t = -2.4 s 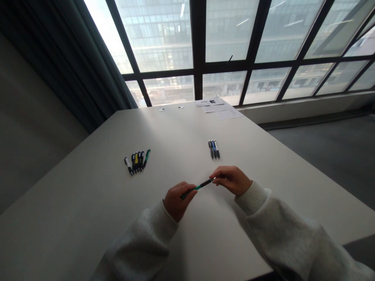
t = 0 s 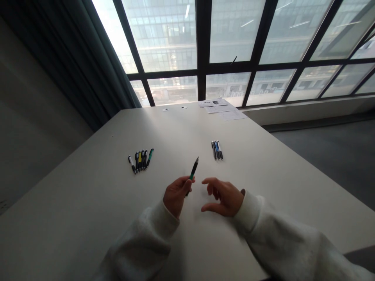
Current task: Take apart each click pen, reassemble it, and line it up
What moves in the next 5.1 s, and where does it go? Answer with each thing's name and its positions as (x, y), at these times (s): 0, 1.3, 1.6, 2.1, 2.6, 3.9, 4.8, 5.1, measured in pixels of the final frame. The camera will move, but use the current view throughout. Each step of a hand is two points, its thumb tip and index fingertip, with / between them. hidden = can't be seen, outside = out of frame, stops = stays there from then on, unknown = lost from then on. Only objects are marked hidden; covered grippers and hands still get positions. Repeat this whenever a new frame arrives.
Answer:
green click pen with black grip: (192, 175) (197, 183) (198, 182) (198, 178) (205, 158) (204, 152) (210, 150) (211, 150)
left hand: (192, 181)/(193, 179) (199, 186)/(201, 187) (200, 187)/(202, 188) (199, 179)/(201, 179) (205, 160)/(207, 160) (195, 149)/(194, 154) stops
right hand: (203, 210)/(202, 187) (202, 214)/(196, 209) (202, 213)/(198, 211) (198, 206)/(194, 199) (224, 161)/(221, 153) (206, 162)/(209, 165) (210, 157)/(213, 161) (211, 157)/(213, 161)

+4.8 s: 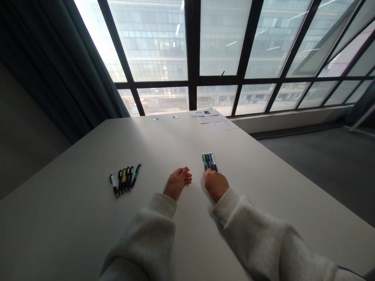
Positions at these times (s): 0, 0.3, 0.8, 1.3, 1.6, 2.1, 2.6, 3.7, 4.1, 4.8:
green click pen with black grip: (136, 176) (136, 176) (136, 176) (136, 176) (136, 176) (134, 173) (133, 177) (178, 147) (182, 148) (182, 157)
silver cone pen tip: hidden hidden hidden hidden hidden hidden hidden (125, 154) (119, 154) (116, 162)
white click pen with black grip: (114, 185) (114, 185) (114, 185) (114, 185) (114, 185) (110, 182) (104, 187) outside stops
left hand: (190, 166)/(189, 171) (189, 166)/(189, 171) (189, 167)/(189, 173) (161, 178)/(162, 176) (129, 191)/(129, 189) (132, 187)/(135, 184) (129, 186)/(130, 186) (113, 156)/(125, 148) (113, 158)/(110, 149) (107, 160)/(108, 160)
right hand: (206, 173)/(208, 176) (206, 173)/(209, 177) (204, 174)/(208, 179) (192, 191)/(198, 196) (191, 196)/(197, 201) (191, 197)/(197, 202) (191, 197)/(196, 201) (211, 148)/(210, 141) (224, 151)/(227, 137) (229, 149)/(225, 148)

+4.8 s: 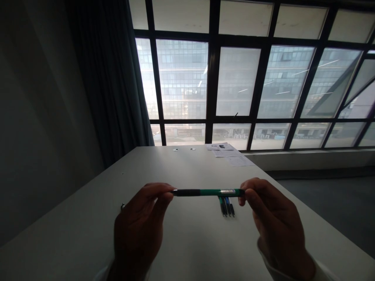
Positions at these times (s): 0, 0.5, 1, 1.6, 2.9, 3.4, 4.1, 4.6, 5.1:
green click pen with black grip: (208, 193) (209, 195) (209, 198) (209, 202) (211, 195) (210, 191) (200, 189) (194, 201) (210, 210)
silver cone pen tip: (175, 192) (175, 195) (175, 198) (175, 202) (178, 195) (176, 191) (169, 187) (204, 191) hidden
left hand: (172, 191)/(172, 190) (170, 193)/(172, 197) (169, 190)/(173, 204) (170, 191)/(167, 221) (175, 191)/(178, 199) (175, 192)/(177, 188) (171, 189)/(171, 180) (200, 203)/(205, 203) (212, 216)/(215, 211)
right hand: (247, 193)/(244, 191) (248, 192)/(244, 202) (247, 192)/(246, 210) (245, 192)/(252, 219) (248, 192)/(248, 210) (245, 193)/(243, 202) (231, 198)/(228, 197) (205, 226)/(209, 229) (218, 208)/(221, 223)

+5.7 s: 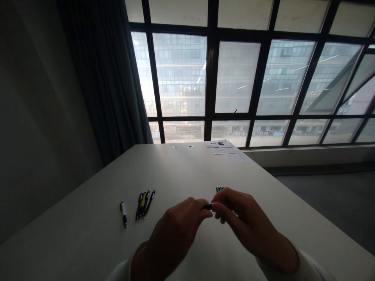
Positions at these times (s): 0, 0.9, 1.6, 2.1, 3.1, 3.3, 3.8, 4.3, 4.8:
green click pen with black grip: (207, 207) (202, 209) (205, 207) (201, 207) outside outside outside outside outside
thin ink refill: hidden hidden hidden (209, 203) hidden hidden hidden hidden (215, 254)
silver cone pen tip: hidden (214, 205) (212, 204) (214, 202) (235, 232) (237, 235) stops
small pen spring: hidden hidden hidden hidden hidden hidden hidden (220, 256) (241, 226)
left hand: (208, 213)/(212, 210) (208, 214)/(207, 213) (208, 212)/(211, 208) (206, 210)/(207, 210) (204, 239)/(202, 245) (203, 239)/(203, 244) (213, 248)/(213, 259) (221, 259)/(220, 268) (217, 259)/(214, 265)
right hand: (214, 207)/(214, 211) (215, 211)/(212, 205) (214, 206)/(213, 202) (218, 208)/(213, 203) (235, 234)/(229, 227) (236, 235)/(231, 226) (217, 251)/(214, 247) (221, 245)/(223, 251) (244, 227)/(241, 225)

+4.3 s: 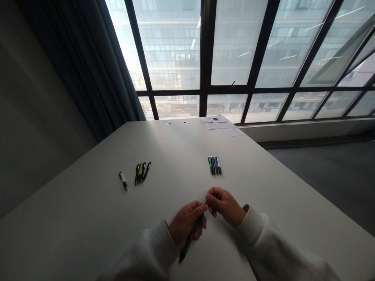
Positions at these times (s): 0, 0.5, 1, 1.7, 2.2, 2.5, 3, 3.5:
green click pen with black grip: (192, 235) (189, 238) (189, 239) (190, 237) (193, 242) (193, 244) (194, 237) (194, 230)
thin ink refill: hidden (201, 203) (202, 203) (203, 201) (207, 202) (212, 195) (211, 194) (212, 197)
small pen spring: (206, 204) (226, 185) (226, 188) hidden hidden hidden (226, 190) (226, 190)
left hand: (205, 205)/(205, 211) (202, 205)/(200, 210) (203, 206)/(201, 211) (203, 205)/(202, 210) (206, 204)/(207, 215) (209, 207)/(209, 218) (203, 203)/(207, 210) (201, 201)/(202, 202)
right hand: (206, 196)/(208, 201) (228, 185)/(226, 184) (227, 188)/(226, 187) (209, 197)/(210, 202) (211, 194)/(212, 196) (211, 191)/(213, 196) (212, 201)/(215, 208) (213, 204)/(215, 210)

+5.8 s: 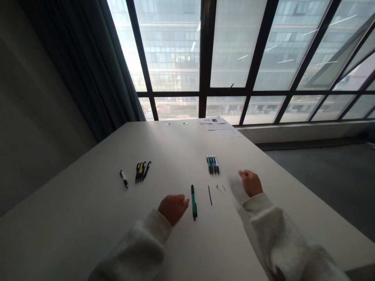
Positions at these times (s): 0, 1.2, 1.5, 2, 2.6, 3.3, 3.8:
green click pen with black grip: (194, 202) (196, 190) (192, 191) (193, 190) (192, 190) (192, 190) (191, 188)
thin ink refill: (210, 195) (214, 176) (205, 147) (203, 148) (196, 166) stops
left hand: (188, 200)/(179, 208) (193, 198)/(196, 195) (191, 199)/(194, 197) stops
right hand: (237, 171)/(241, 181) (215, 180)/(217, 182) (199, 157)/(199, 151) (199, 155)/(198, 157) (195, 164)/(195, 164) (196, 168)/(199, 172) (211, 169)/(209, 165)

